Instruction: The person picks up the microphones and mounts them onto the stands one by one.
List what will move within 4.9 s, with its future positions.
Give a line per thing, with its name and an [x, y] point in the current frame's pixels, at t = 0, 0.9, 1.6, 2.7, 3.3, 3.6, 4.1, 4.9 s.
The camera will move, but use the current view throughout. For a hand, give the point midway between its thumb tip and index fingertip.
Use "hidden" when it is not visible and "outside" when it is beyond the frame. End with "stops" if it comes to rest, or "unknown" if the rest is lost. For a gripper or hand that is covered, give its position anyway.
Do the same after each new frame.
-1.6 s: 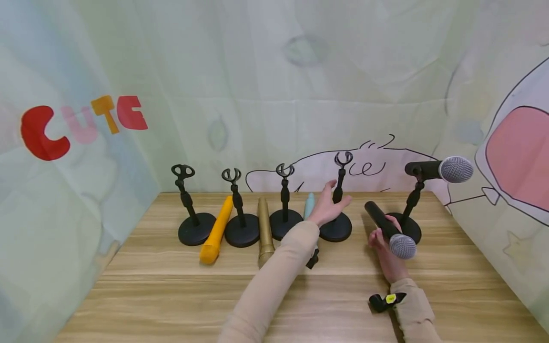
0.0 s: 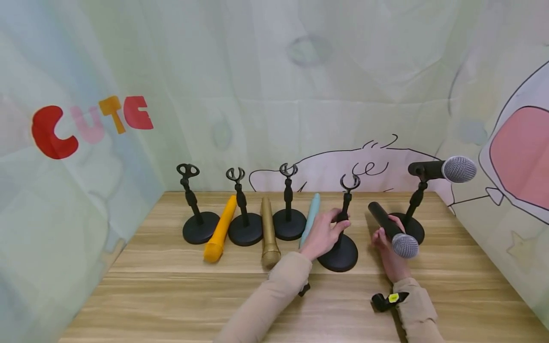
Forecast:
black microphone with silver mesh head: [394, 230] [395, 228] [394, 204] [351, 184] [350, 182] [352, 185] [354, 189] [342, 196]
black microphone stand: [342, 229] [334, 246] stops
left hand: [339, 217] [330, 237] stops
right hand: [371, 221] [371, 219] [362, 195] [322, 179] [320, 177] [320, 179] [317, 182] [318, 187]

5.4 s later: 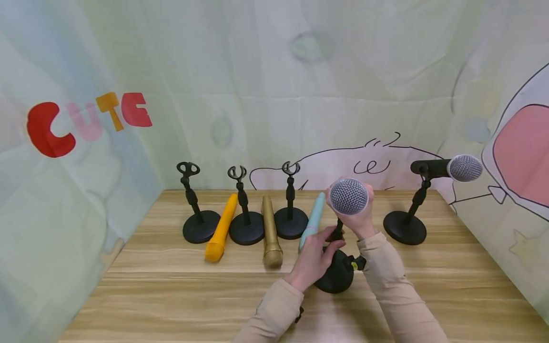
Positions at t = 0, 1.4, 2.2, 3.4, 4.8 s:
left hand: [333, 236] [331, 246] [328, 256] stops
right hand: [319, 187] [340, 212] [325, 239] stops

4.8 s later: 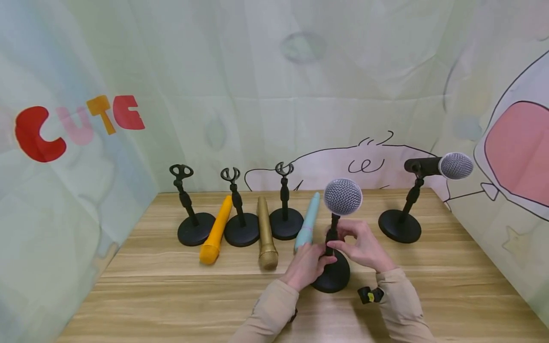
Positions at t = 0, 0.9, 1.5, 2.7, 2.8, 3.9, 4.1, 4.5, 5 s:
black microphone with silver mesh head: [342, 196] [339, 212] stops

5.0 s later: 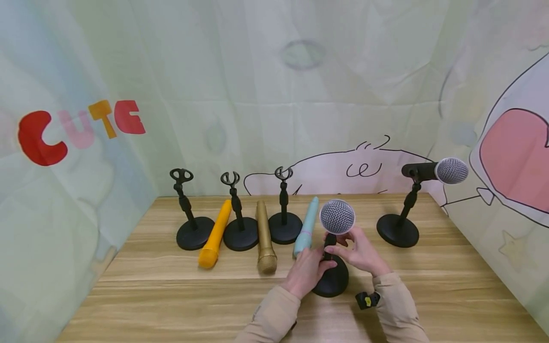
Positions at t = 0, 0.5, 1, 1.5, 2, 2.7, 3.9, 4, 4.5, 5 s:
black microphone with silver mesh head: [338, 216] [338, 216] [347, 214] [360, 203] [364, 193] [365, 178] [366, 166] stops
black microphone stand: [330, 258] [330, 258] [334, 256] [344, 246] [347, 236] [350, 221] [351, 208] stops
left hand: [322, 258] [322, 258] [319, 253] [311, 268] [308, 282] stops
right hand: [316, 238] [313, 239] [320, 235] [330, 228] [335, 220] [337, 208] [340, 197] [339, 197] [344, 202] [321, 221]

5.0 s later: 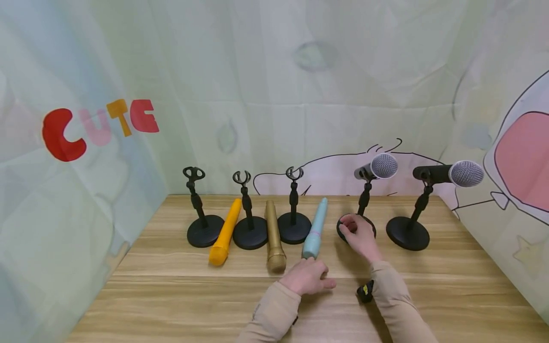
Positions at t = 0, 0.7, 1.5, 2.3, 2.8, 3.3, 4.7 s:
light blue microphone: [316, 231] [316, 231] [315, 231] [321, 232] [324, 232] [334, 228] [346, 224]
left hand: [316, 282] [309, 246] [278, 217] [277, 212] [279, 213] [280, 215] [280, 198]
right hand: [331, 221] [314, 227] [310, 230] [313, 234] [310, 233] [314, 223] [322, 217]

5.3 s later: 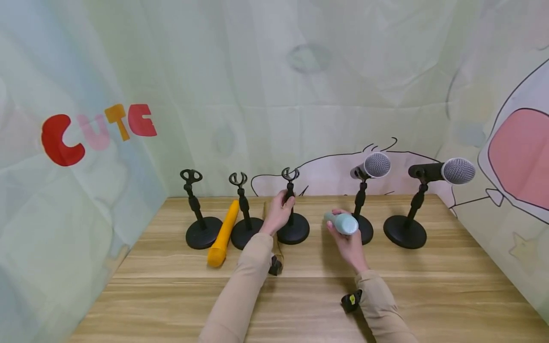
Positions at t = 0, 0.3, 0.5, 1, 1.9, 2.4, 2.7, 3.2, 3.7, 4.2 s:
light blue microphone: [342, 222] [343, 222] [343, 222] [344, 222] [352, 214] [353, 214] [345, 218] [333, 213] [329, 207] [329, 207]
black microphone stand: [291, 210] [295, 215] [297, 218] [302, 229] [307, 247] [314, 252] stops
left hand: [285, 194] [288, 199] [291, 203] [295, 214] [304, 234] [310, 240] stops
right hand: [319, 217] [319, 217] [319, 217] [320, 217] [329, 206] [327, 202] [318, 205] [307, 201] [298, 200] [303, 197]

